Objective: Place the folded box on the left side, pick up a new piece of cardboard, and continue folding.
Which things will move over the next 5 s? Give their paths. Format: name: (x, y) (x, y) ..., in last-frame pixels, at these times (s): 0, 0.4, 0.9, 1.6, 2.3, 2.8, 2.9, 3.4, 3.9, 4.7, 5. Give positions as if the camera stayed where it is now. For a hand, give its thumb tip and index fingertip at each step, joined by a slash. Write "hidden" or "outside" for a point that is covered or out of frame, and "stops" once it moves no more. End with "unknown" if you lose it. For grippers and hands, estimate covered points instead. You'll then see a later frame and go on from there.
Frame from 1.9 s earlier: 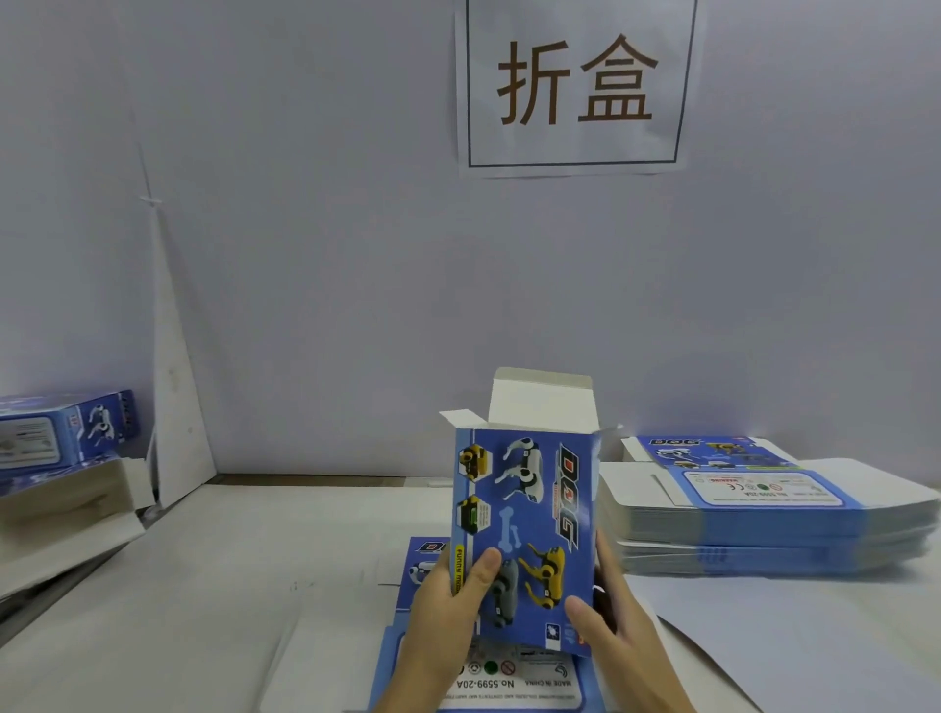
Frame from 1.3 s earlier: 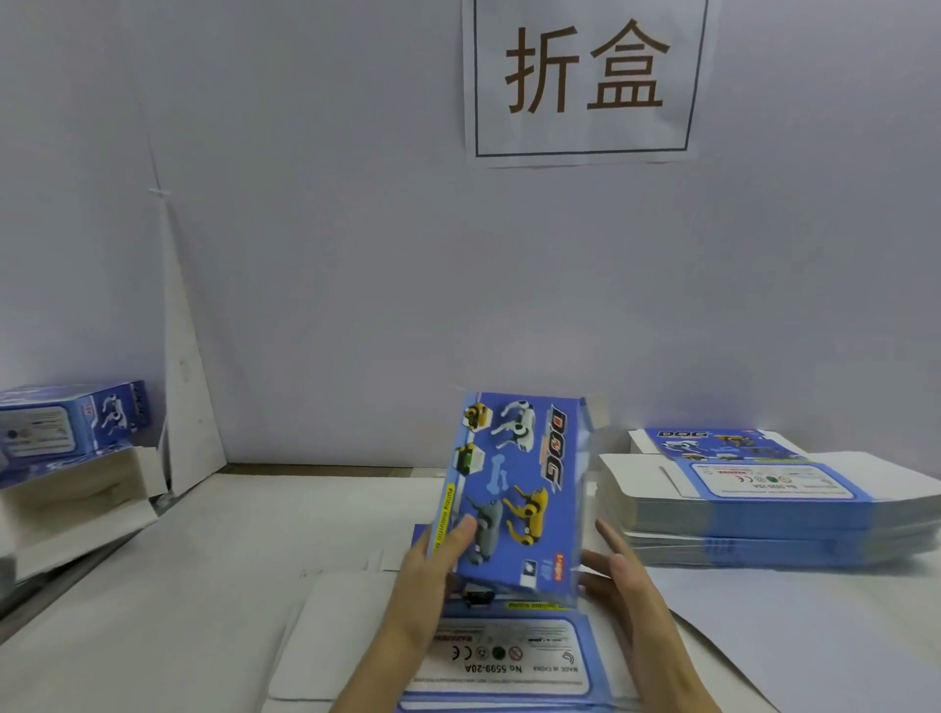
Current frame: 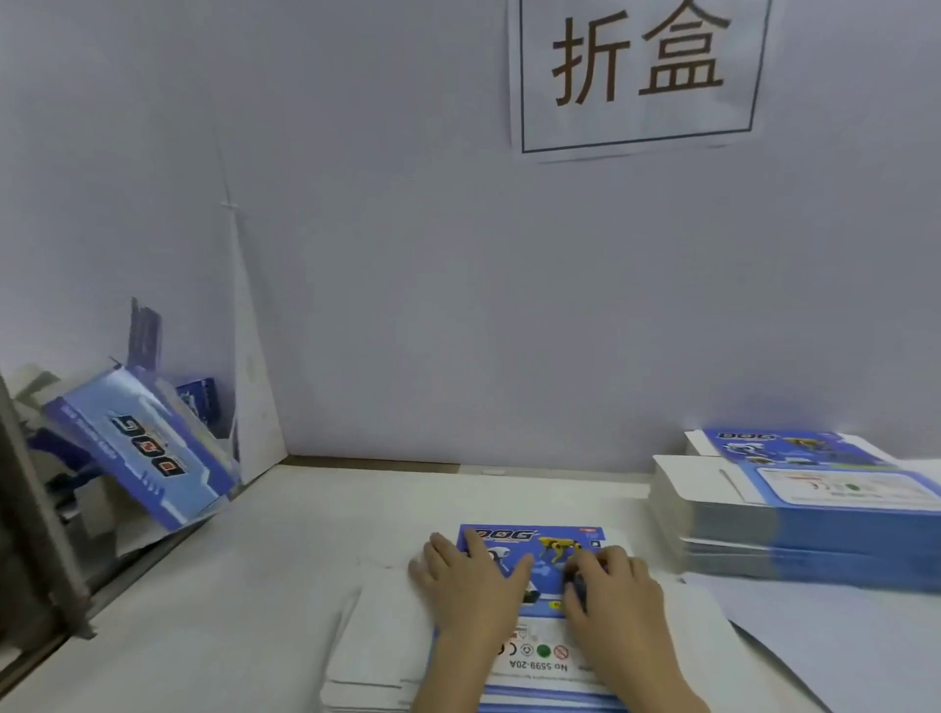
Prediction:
blue robot dog toy box: (140, 444) (140, 444) (140, 444) (231, 590) outside hidden hidden hidden hidden hidden hidden
blue robot dog toy box: (535, 617) (536, 595) (525, 487) (531, 579) (486, 593) (532, 485) (542, 477) (560, 471) (588, 423) (634, 344) (638, 358)
left hand: (522, 554)/(457, 525) (477, 512)/(438, 486) (427, 462)/(426, 462) (303, 601)/(205, 563) (135, 321)/(184, 343) (474, 480)/(456, 476) (465, 471)/(475, 468) (492, 455)/(476, 418) (538, 444)/(507, 382) (561, 464)/(470, 316) (582, 477)/(474, 313)
right hand: (562, 569)/(561, 547) (591, 561)/(598, 561) (601, 509)/(670, 461) (600, 586)/(592, 577) (563, 584)/(565, 581) (608, 504)/(605, 474) (618, 493)/(624, 462) (599, 466)/(613, 452) (607, 476)/(586, 456) (611, 440)/(601, 419) (608, 460)/(596, 421)

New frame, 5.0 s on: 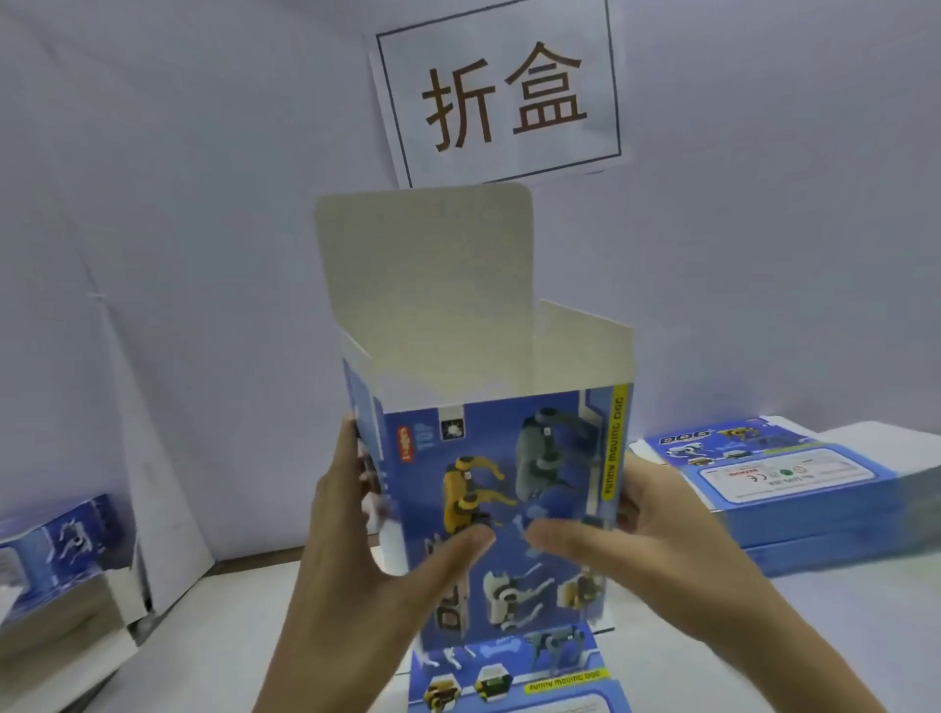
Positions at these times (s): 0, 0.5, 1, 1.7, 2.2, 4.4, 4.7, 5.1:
blue robot dog toy box: (497, 478) (485, 461) (519, 449) (503, 492) (531, 469) (511, 486) (501, 501) (517, 508)
left hand: (509, 564)/(368, 388) (508, 546)/(349, 398) (495, 523)/(526, 525) (488, 542)/(354, 409) (522, 604)/(432, 443) (422, 503)/(442, 425) (469, 486)/(473, 513) (435, 510)/(434, 594)
right hand: (535, 536)/(516, 490) (531, 520)/(514, 488) (506, 538)/(560, 384) (528, 513)/(528, 516) unknown

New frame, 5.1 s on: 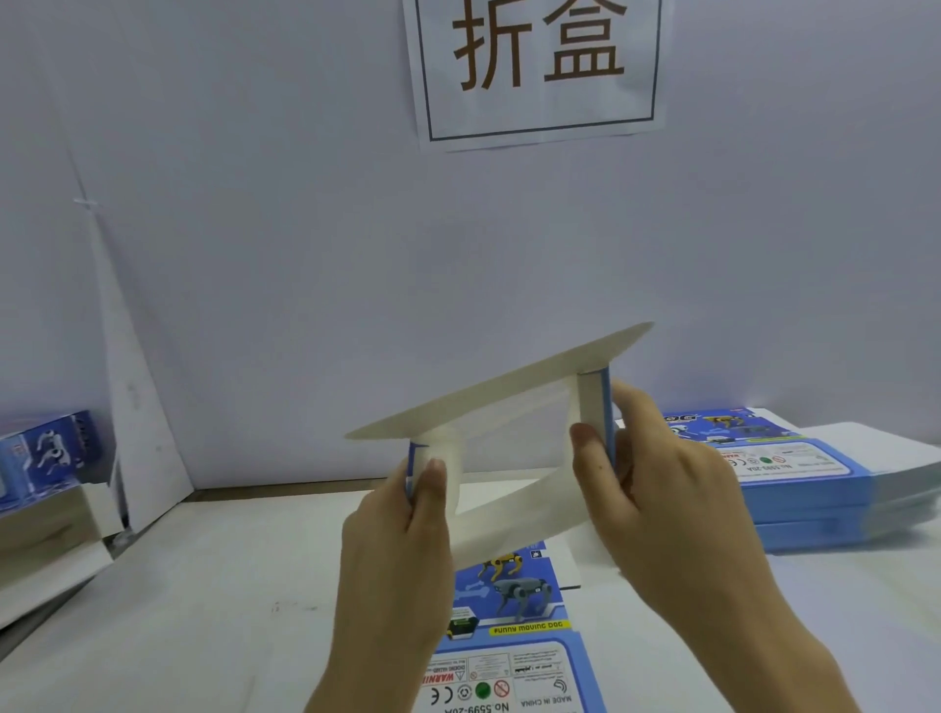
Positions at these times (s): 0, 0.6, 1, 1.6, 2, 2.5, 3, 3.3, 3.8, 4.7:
blue robot dog toy box: (507, 456) (473, 457) (478, 398) (478, 453) (475, 440) (465, 451) (469, 453) (458, 477) (458, 468) (442, 476)
left hand: (425, 449)/(417, 527) (372, 406)/(381, 411) (560, 579)/(419, 369) (523, 592)/(437, 368) (489, 573)/(387, 357) (518, 576)/(434, 361) (518, 582)/(438, 369) (509, 585)/(464, 386) (508, 572)/(443, 379) (529, 575)/(468, 385)
right hand: (575, 432)/(572, 414) (547, 473)/(528, 428) (533, 466)/(543, 471) (627, 417)/(631, 434) (595, 425)/(592, 433) (577, 456)/(568, 449) (705, 379)/(674, 353) (633, 401)/(594, 406) (642, 395)/(610, 393) (558, 420)/(535, 364)

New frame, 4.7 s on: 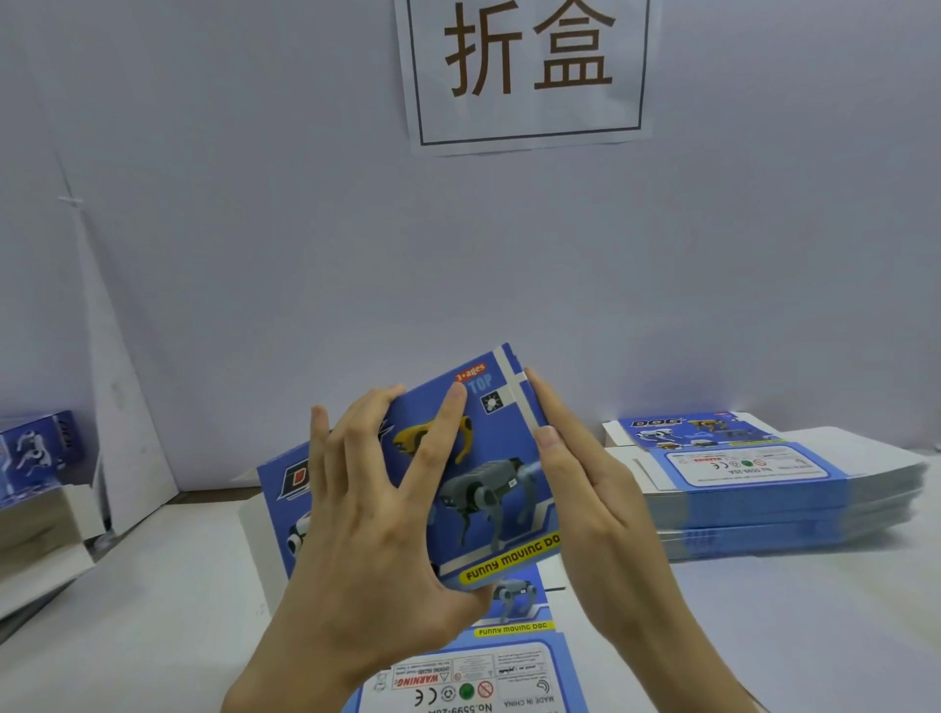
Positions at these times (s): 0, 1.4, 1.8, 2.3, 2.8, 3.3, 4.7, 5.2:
blue robot dog toy box: (426, 478) (426, 493) (422, 475) (431, 443) (509, 473) (515, 476) (412, 391) (466, 477)
left hand: (511, 576)/(453, 388) (519, 588)/(462, 394) (507, 567)/(435, 375) (537, 525)/(410, 354) (504, 575)/(435, 382) (505, 565)/(450, 400) (429, 451)/(447, 428) (493, 494)/(389, 443)
right hand: (540, 423)/(519, 368) (502, 484)/(512, 358) (525, 523)/(545, 354) (482, 492)/(548, 345) (541, 561)/(565, 358) (548, 553)/(552, 391) (502, 500)/(491, 429) (480, 550)/(436, 536)

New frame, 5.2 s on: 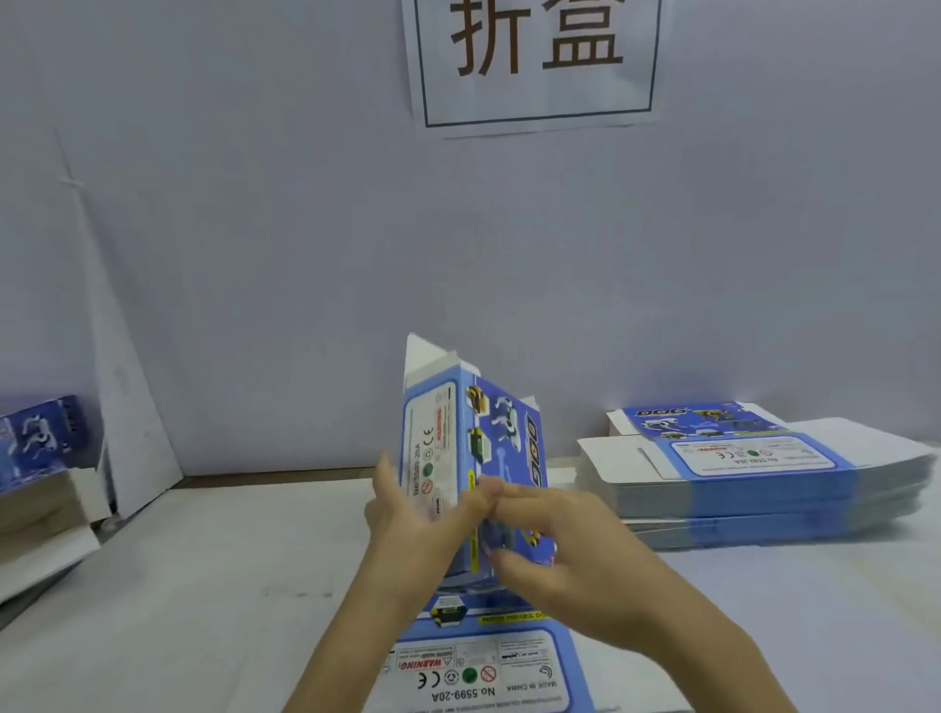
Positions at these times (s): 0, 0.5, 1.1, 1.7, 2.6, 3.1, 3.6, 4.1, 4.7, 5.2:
blue robot dog toy box: (470, 463) (497, 497) (508, 559) (501, 558) (497, 574) (503, 555) (481, 557) (474, 536) stops
left hand: (498, 480)/(392, 429) (455, 562)/(448, 446) (493, 480)/(465, 456) (431, 488)/(429, 462) (390, 454)/(440, 469) (404, 474)/(440, 490) (453, 493)/(413, 429) (507, 572)/(396, 425) (508, 566)/(412, 428) (508, 568)/(408, 427)
right hand: (484, 536)/(440, 522) (603, 398)/(605, 387) (599, 404)/(570, 427) (591, 451)/(580, 426) (553, 457)/(567, 441) (562, 463)/(544, 460) (510, 518)/(545, 444) (515, 521)/(544, 390) (536, 318)/(550, 357) (560, 474)/(558, 491)

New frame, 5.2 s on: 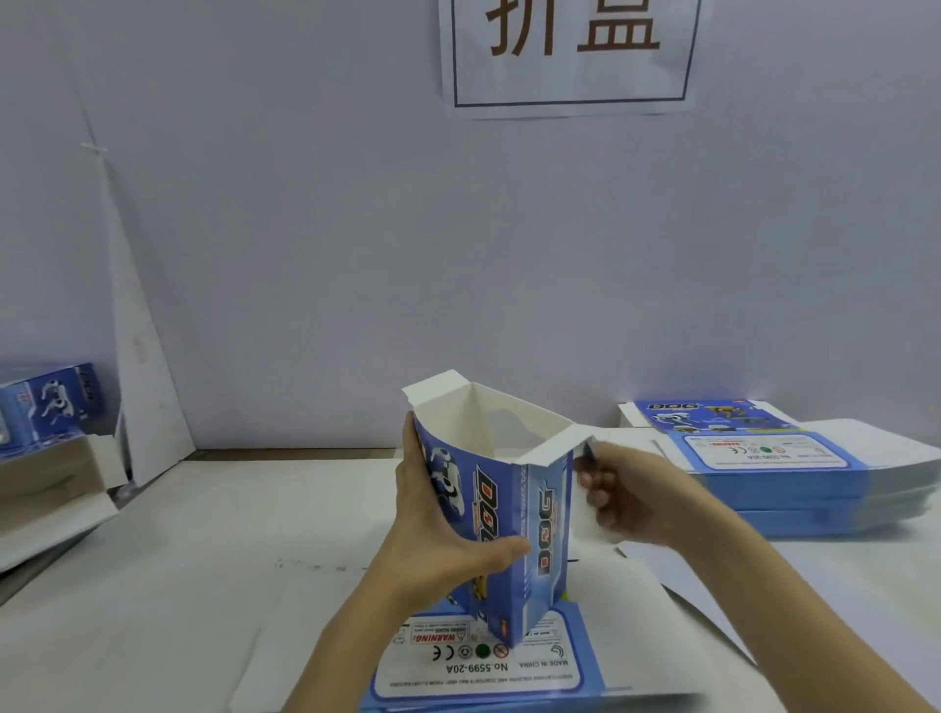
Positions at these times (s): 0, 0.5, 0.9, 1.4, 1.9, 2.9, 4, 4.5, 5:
blue robot dog toy box: (497, 515) (497, 512) (497, 512) (497, 511) (473, 482) (529, 453) (507, 417) (477, 434) outside
left hand: (530, 547)/(433, 406) (532, 546)/(439, 407) (529, 545)/(435, 410) (535, 543)/(439, 407) (518, 479)/(413, 396) (487, 431)/(498, 453) (478, 435)/(480, 412) (407, 483)/(433, 448) (195, 325)/(160, 322)
right hand: (577, 460)/(575, 477) (568, 343)/(551, 306) (546, 301)/(538, 315) (533, 322)/(537, 311) (553, 394)/(564, 355) (578, 459)/(582, 380) (574, 495)/(580, 362) (588, 412)/(552, 394) (538, 485)/(517, 483)

